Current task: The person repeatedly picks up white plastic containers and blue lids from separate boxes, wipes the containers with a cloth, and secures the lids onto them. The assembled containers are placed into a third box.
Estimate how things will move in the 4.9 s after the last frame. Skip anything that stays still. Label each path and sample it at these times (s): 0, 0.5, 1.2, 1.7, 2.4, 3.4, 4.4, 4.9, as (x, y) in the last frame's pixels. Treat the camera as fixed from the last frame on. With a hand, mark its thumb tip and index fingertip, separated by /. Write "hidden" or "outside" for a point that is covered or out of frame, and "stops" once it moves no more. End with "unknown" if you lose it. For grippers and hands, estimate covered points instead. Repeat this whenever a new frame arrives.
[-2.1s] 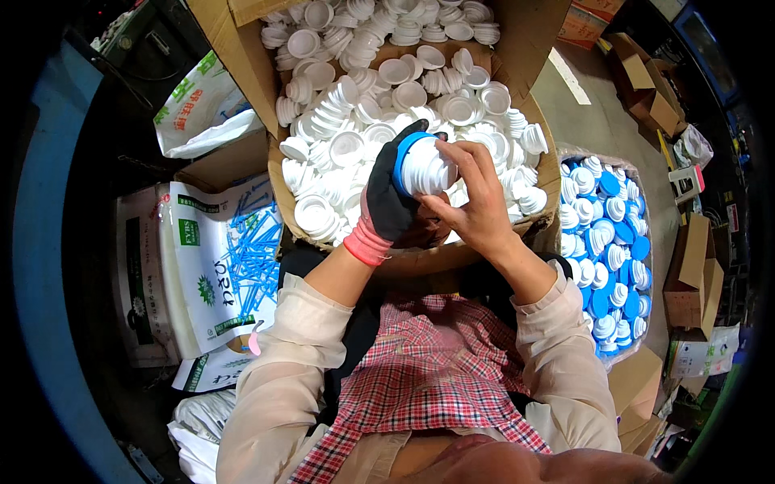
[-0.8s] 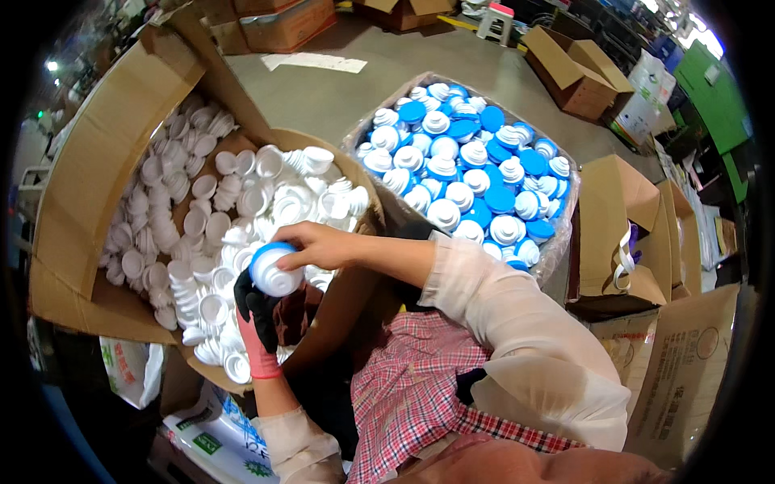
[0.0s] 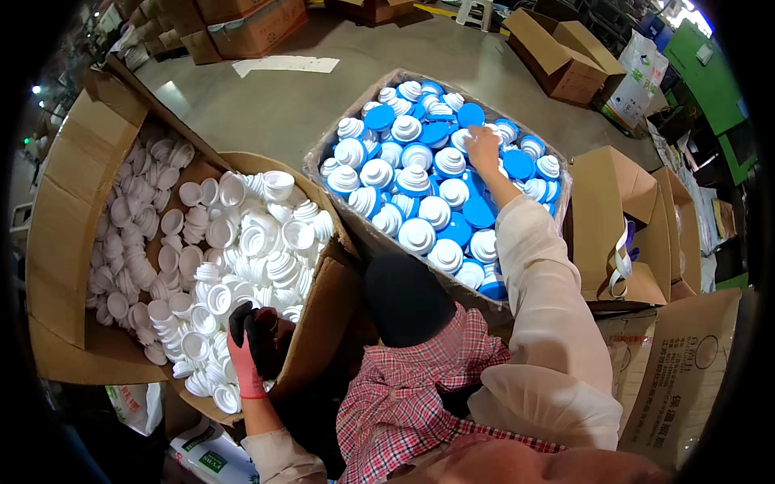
white container with blue lid: (343, 179) (343, 179) (345, 175) (416, 90) hidden hidden hidden hidden
left hand: (250, 319)/(253, 310) (255, 323)/(248, 305) (271, 332)/(255, 311) (301, 341)/(287, 317) (303, 350)/(291, 320) (301, 346)/(291, 320) (284, 326)/(275, 310) (284, 327)/(274, 311)
right hand: (466, 139)/(469, 125) (350, 225)/(340, 207) (344, 174)/(334, 157) (421, 98)/(419, 86) (417, 79)/(403, 70) (426, 108)/(425, 105) (514, 223)/(509, 197) (503, 226)/(508, 199)

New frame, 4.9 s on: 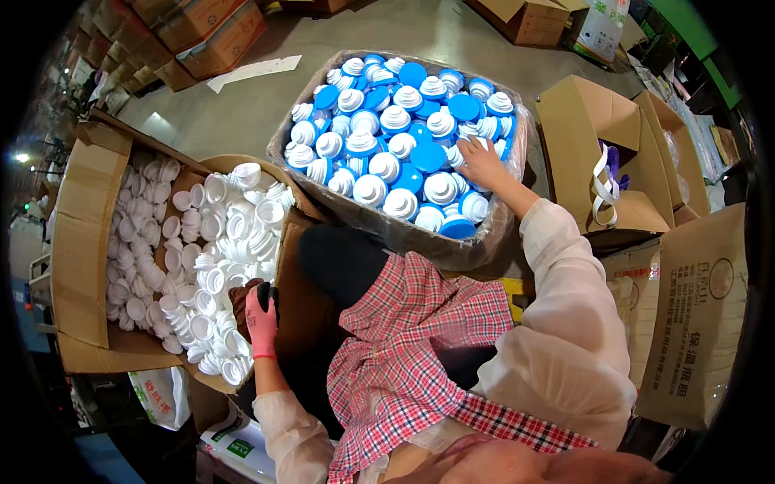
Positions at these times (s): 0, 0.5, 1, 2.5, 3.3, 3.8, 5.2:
left hand: (271, 298)/(261, 285) (259, 298)/(251, 287) (254, 298)/(249, 290) (263, 301)/(255, 291) (264, 301)/(256, 290) (229, 410)/(220, 410) (258, 359)/(251, 353)
right hand: (462, 170)/(460, 144) (288, 304)/(282, 291) (266, 307)/(266, 304) (267, 315)/(271, 310) (275, 308)/(278, 308) (289, 310)/(279, 305) (315, 300)/(293, 292)

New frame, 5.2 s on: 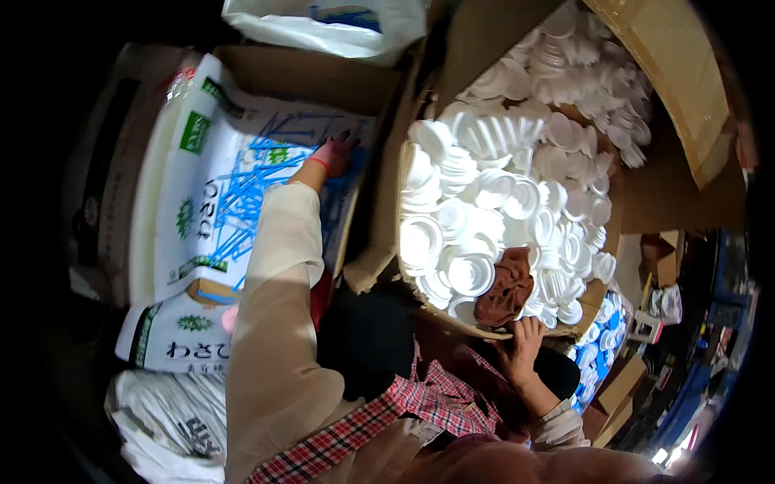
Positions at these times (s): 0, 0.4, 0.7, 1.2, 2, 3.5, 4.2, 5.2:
white plastic container: hidden hidden (539, 217) (603, 280) (627, 315) (581, 306) (589, 289) (572, 273)
blue plastic lid: hidden (312, 150) (421, 167) (584, 252) (581, 285) (568, 292) (600, 275) (582, 262)
blue plastic lid: hidden (307, 171) (386, 187) hidden hidden (531, 235) hidden hidden
left hand: (341, 164)/(347, 150) (305, 162)/(305, 145) (383, 183)/(386, 144) (592, 226)/(598, 225) (597, 256)/(598, 261) (591, 269)/(589, 281) (571, 295)/(580, 266) (580, 278)/(571, 252)
right hand: (495, 342)/(512, 326) (491, 339)/(509, 322) (525, 227)/(539, 218) (617, 296)/(616, 262) (603, 337)/(638, 308) (570, 327)/(601, 308) (584, 318)/(607, 274) (559, 286)/(557, 272)

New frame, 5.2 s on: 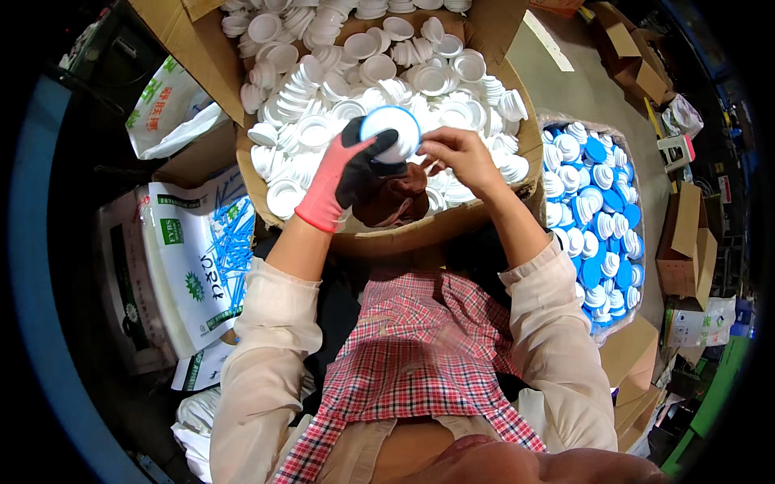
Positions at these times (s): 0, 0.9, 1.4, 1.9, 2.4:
white plastic container: (390, 137) (389, 144) (402, 180) (413, 163) (503, 227)
blue plastic lid: (391, 121) (387, 125) (399, 161) (413, 146) (514, 215)
brown cloth: (394, 197) (415, 174) (434, 186) (463, 166) (463, 166)
left hand: (386, 134)/(386, 123) (396, 158)/(385, 136) (411, 199)/(391, 141) (406, 185)/(394, 123) (463, 243)/(464, 184)
right hand: (423, 157)/(420, 148) (430, 134)/(427, 129) (418, 164)/(420, 156) (422, 187)/(425, 136) (500, 243)/(507, 212)

